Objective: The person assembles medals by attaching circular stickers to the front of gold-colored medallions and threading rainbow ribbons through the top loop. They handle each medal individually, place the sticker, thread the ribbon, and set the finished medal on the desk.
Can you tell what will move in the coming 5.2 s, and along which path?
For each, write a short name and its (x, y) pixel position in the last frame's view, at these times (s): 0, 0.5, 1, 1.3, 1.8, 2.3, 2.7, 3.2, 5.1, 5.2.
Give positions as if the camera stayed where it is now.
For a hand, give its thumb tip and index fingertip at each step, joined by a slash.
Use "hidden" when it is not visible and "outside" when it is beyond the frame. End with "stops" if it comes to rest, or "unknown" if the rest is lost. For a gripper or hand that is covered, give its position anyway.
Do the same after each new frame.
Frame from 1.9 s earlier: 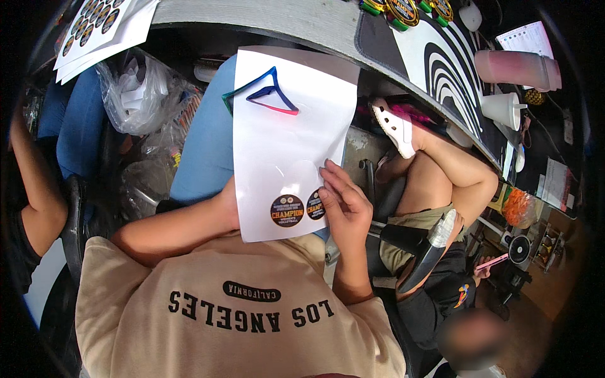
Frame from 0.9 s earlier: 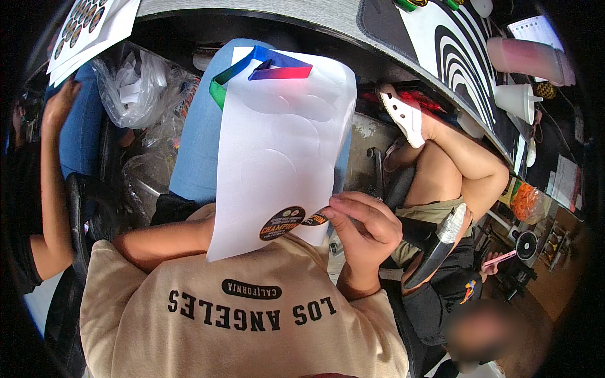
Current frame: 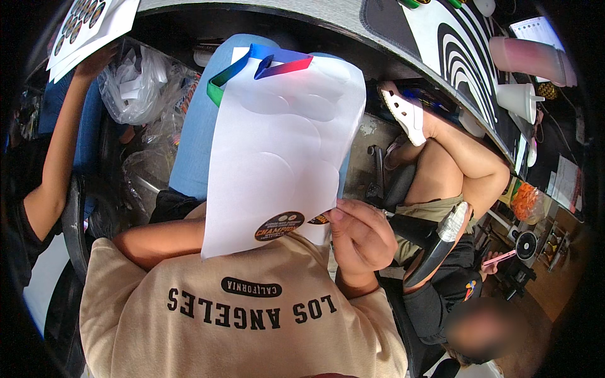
white sticker backing sheet: (282, 151) (281, 155) (283, 157) (288, 150) (279, 127) (260, 104) (256, 108) (256, 110) (176, 264) (176, 264)
gold medal with rainbow ribbon: (257, 62) (259, 63) (258, 64) (260, 63) (178, 77) (171, 140) (168, 149) (170, 148) (157, 221) (157, 216)
round black champion sticker: (320, 218) (323, 223) (324, 224) (321, 217) (337, 208) (335, 135) (329, 141) (329, 136) (296, 281) (334, 285)
left hand: (242, 179)/(283, 185) (245, 180)/(285, 185) (242, 181)/(283, 186) (235, 160)/(277, 161) (223, 82)/(212, 62) (203, 141)/(172, 124) (200, 155)/(172, 133) (202, 152)/(174, 131) (72, 143)/(178, 129) (84, 149)/(179, 133)
right hand: (330, 212)/(337, 211) (327, 216)/(337, 210) (327, 221)/(333, 216) (330, 217)/(334, 211) (358, 209)/(354, 199) (338, 141)/(337, 128) (339, 140)/(337, 135) (345, 133)/(344, 114) (360, 312)/(470, 279) (390, 316)/(485, 281)

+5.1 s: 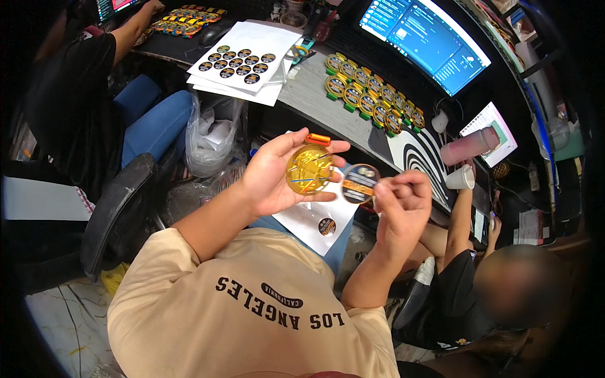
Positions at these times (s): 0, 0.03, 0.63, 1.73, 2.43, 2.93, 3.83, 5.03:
gold medal with rainbow ribbon: (309, 170) (307, 170) hidden (205, 163) (283, 191) stops
round black champion sticker: (360, 183) (370, 185) (372, 187) (350, 176) (290, 195) (283, 193) stops
left hand: (306, 128)/(340, 144) (307, 133)/(337, 146) (171, 199)/(177, 186) (219, 156)/(215, 161) (276, 142)/(307, 150) (272, 142)/(305, 146) (272, 143)/(306, 145) (282, 160)/(309, 150)
right hand: (378, 186)/(401, 175) (386, 188)/(408, 179) (386, 193)/(405, 189) (366, 183)/(382, 181) (309, 195)/(323, 186) (302, 192)/(318, 183) (298, 192)/(314, 185) (296, 191)/(313, 189)

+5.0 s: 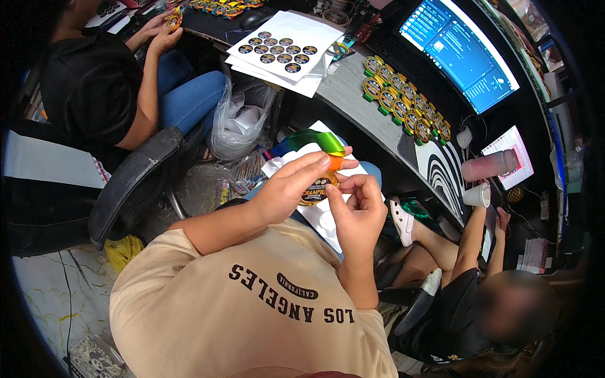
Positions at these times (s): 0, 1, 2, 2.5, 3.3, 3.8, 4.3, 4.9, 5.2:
gold medal with rainbow ribbon: (317, 187) (310, 177) (320, 208) (324, 198) (337, 227) (323, 209) (347, 214) (339, 200) (350, 208)
round black champion sticker: (317, 189) (310, 177) (320, 208) hidden hidden hidden hidden (339, 200) (350, 208)
left hand: (322, 155)/(347, 149) (302, 121)/(341, 134) (320, 142)/(354, 196) (335, 165)/(341, 199) (411, 161)/(421, 148) (511, 149)/(484, 164) (524, 166)/(497, 171) (489, 166)/(511, 136) (476, 154)/(495, 123)
right hand: (328, 187)/(345, 187) (311, 216)/(320, 191) (347, 181)/(346, 165) (346, 154)/(335, 158) (538, 66)/(525, 58) (473, 160)/(512, 150) (421, 159)/(433, 167) (371, 180)/(374, 171) (359, 187)/(364, 176)

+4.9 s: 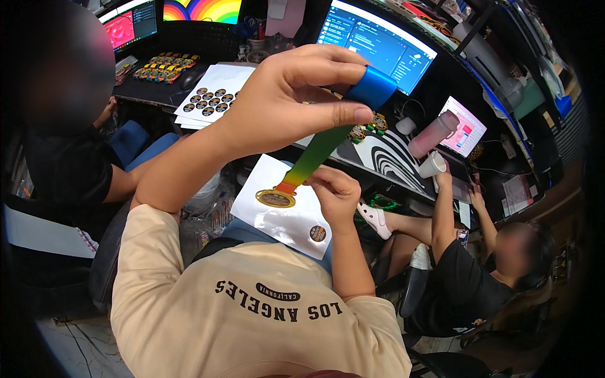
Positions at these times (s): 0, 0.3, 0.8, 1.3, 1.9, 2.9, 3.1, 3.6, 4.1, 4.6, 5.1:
gold medal with rainbow ribbon: (275, 198) (286, 202) (304, 194) (327, 205) (327, 208) (334, 169) (343, 171) (372, 144) (368, 138) stops
round black champion sticker: (275, 198) (286, 202) (304, 194) (314, 200) (327, 208) (334, 169) (343, 171) (372, 144) (368, 138) stops
left hand: (361, 120)/(371, 89) (355, 118)/(360, 88) (342, 112)/(352, 80) (320, 195)/(344, 185) (320, 189)/(335, 174) (328, 175)/(336, 154) (338, 173)/(342, 158) (357, 174)/(361, 151) (356, 174)/(358, 149) (356, 173)/(356, 150) (352, 169)/(354, 143)
right hand: (310, 182)/(307, 173) (300, 190)/(300, 179) (317, 184)/(325, 173) (330, 184)/(326, 181) (355, 181)/(352, 175) (344, 169)/(355, 153) (351, 171)/(360, 162) (375, 146)/(380, 143) (371, 140)/(375, 136) stops

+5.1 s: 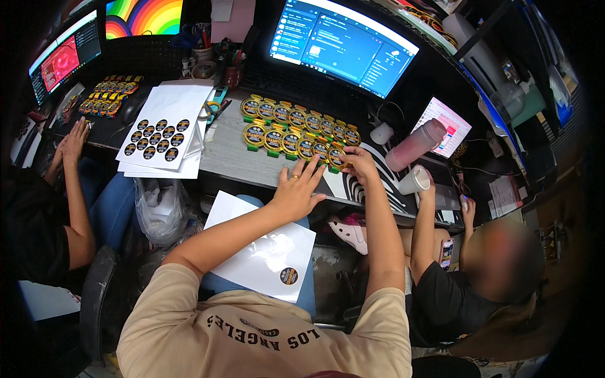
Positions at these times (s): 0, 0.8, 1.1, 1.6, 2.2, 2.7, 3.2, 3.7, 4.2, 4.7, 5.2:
white sticker backing sheet: (260, 248) (260, 248) (260, 248) (255, 245) (260, 238) (264, 235) (260, 252) stops
gold medal with rainbow ribbon: hidden hidden hidden hidden (258, 280) (262, 274) (268, 270) (254, 238) (300, 229) stops
left hand: (322, 197)/(322, 167) (297, 226)/(303, 205) (297, 234)/(304, 213) (282, 274)/(286, 261) (209, 226)/(208, 210) (212, 219)/(214, 212) (214, 321)/(229, 300) (266, 235)/(276, 230) (309, 233)/(313, 233) (306, 227)/(311, 228) (307, 227)/(312, 229)
right hand: (339, 155)/(343, 150) (343, 157)/(347, 156) (342, 158)/(346, 155) (331, 201)/(335, 195) (290, 285)/(291, 280) (262, 279)/(267, 269) (278, 273)/(284, 259) (294, 251)/(299, 242) (303, 255)/(308, 249) stops

